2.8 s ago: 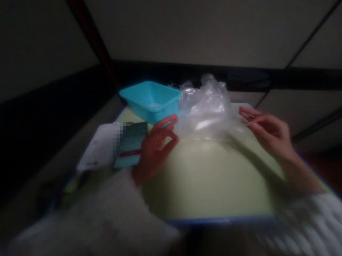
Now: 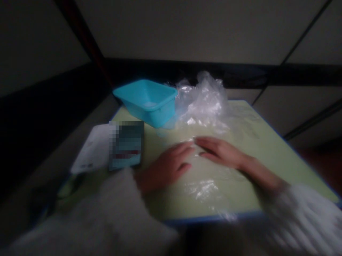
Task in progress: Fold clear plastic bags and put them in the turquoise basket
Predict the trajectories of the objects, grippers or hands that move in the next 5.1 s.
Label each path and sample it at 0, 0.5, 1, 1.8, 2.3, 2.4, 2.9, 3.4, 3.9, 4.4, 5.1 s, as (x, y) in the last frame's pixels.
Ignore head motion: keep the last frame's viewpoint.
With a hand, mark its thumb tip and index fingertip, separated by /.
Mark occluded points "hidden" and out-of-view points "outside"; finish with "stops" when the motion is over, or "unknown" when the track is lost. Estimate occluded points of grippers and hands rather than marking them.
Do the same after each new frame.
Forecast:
left hand: (190, 164)/(197, 151) (190, 169)/(195, 152) (187, 175)/(193, 153) (189, 167)/(192, 156) (187, 162)/(189, 141) (187, 165)/(189, 142) (188, 169)/(188, 142) (187, 166)/(187, 142) (187, 167)/(184, 143) (205, 186)/(205, 158) (176, 201)/(179, 170)
right hand: (202, 157)/(193, 148) (211, 142)/(206, 130) (215, 136)/(212, 137) (218, 135)/(215, 138) (205, 167)/(195, 139) (205, 168)/(196, 139) (213, 163)/(207, 134) (214, 158)/(208, 130) (204, 176)/(197, 144) (200, 200)/(199, 160) (228, 235)/(208, 198)

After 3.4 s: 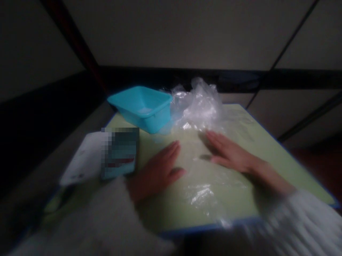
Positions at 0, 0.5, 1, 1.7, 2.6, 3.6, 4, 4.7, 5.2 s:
clear plastic bag: (201, 172) (198, 173) (199, 175) (196, 176) (194, 168) (196, 163) (196, 165) (192, 166) (197, 160)
left hand: (184, 172)/(183, 147) (183, 173)/(181, 148) (203, 192)/(202, 163) (172, 210)/(175, 177) (162, 187)/(169, 165) (218, 232)/(204, 181) (207, 226)/(196, 181) (167, 190)/(161, 161) (204, 165)/(194, 147)
right hand: (211, 163)/(204, 135) (202, 182)/(193, 149) (198, 208)/(195, 166) (227, 245)/(205, 205) (214, 166)/(210, 167) (205, 211)/(199, 168) (204, 208)/(198, 167) (213, 180)/(210, 147) (200, 162)/(200, 144)

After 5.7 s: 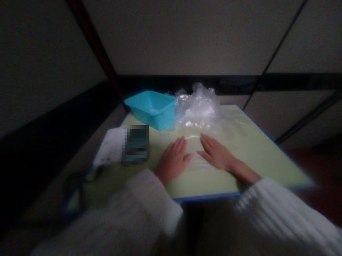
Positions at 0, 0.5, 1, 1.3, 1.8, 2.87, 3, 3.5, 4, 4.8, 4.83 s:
clear plastic bag: (197, 152) (195, 152) (196, 151) (197, 152) (198, 152) (201, 153) stops
left hand: (191, 155)/(187, 143) (180, 154)/(175, 142) (180, 155)/(175, 142) (179, 154)/(173, 141) (189, 158)/(187, 141) (191, 161)/(185, 145) (191, 161)/(186, 145) (192, 162)/(186, 143) (188, 158)/(191, 144) (184, 154)/(184, 138) (183, 153)/(183, 138)
right hand: (199, 153)/(200, 139) (199, 154)/(200, 138) (211, 150)/(214, 135) (211, 150)/(214, 135) (206, 155)/(205, 136) (213, 153)/(219, 136) (214, 153)/(219, 135) (229, 153)/(227, 133) (221, 165)/(214, 139) (223, 162)/(217, 137) (223, 160)/(218, 136)

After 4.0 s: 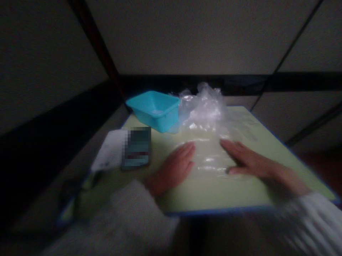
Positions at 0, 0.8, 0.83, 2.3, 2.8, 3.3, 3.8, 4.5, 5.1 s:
clear plastic bag: (207, 157) (207, 156) (207, 156) (204, 176) (200, 178) (202, 177) (203, 174) (201, 176) (200, 176)
left hand: (192, 163)/(196, 148) (189, 159)/(188, 142) (187, 158)/(188, 141) (198, 206)/(206, 197) (197, 188)/(208, 179) (180, 142)/(184, 141) (188, 154)/(194, 149) (180, 147)/(185, 144) (192, 158)/(198, 145)
right hand: (229, 172)/(220, 143) (230, 169)/(224, 141) (231, 167)/(225, 140) (212, 153)/(202, 145) (215, 151)/(201, 139) (209, 148)/(198, 138) (225, 143)/(212, 140) (224, 145)/(214, 143) (206, 167)/(197, 142)

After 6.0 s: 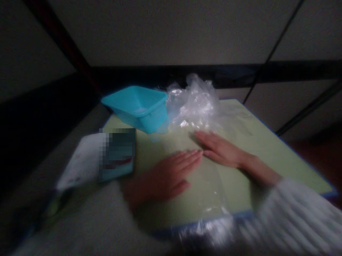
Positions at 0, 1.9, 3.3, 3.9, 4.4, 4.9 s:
clear plastic bag: (197, 178) (191, 161) (194, 148) (199, 182) (196, 186) (199, 180)
left hand: (190, 184)/(203, 160) (171, 146)/(176, 161) (179, 167)/(182, 162) (185, 203)/(195, 199) (185, 189)/(191, 156) (178, 155)/(186, 164)
right hand: (203, 156)/(193, 136) (205, 145)/(197, 156) (216, 163)/(213, 159) (236, 183)/(221, 179) (226, 218)/(208, 169) (235, 214)/(211, 202)

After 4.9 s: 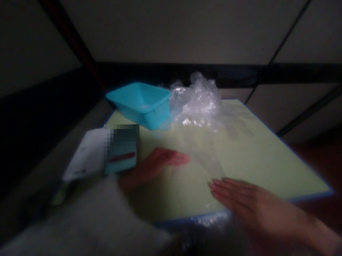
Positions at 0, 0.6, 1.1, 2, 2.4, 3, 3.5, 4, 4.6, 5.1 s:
clear plastic bag: (200, 176) (198, 171) (198, 166) (202, 163) (198, 153) (197, 146) (195, 148) (195, 150) (194, 152) (194, 154)
left hand: (180, 152)/(188, 161) (178, 194)/(196, 172) (185, 185)/(197, 180) (183, 168)/(191, 173) (181, 154)/(188, 159) (175, 150)/(184, 153) (180, 159)/(174, 144) (179, 172)/(174, 142) (181, 164)/(184, 149) (183, 176)/(182, 146)
right hand: (234, 209)/(211, 197) (235, 177)/(215, 176) (231, 199)/(215, 175) (222, 165)/(211, 171) (207, 149)/(205, 153) (211, 145)/(210, 139) (213, 150)/(215, 138) (214, 150)/(216, 138) (208, 157)/(200, 141) (212, 168)/(202, 139)

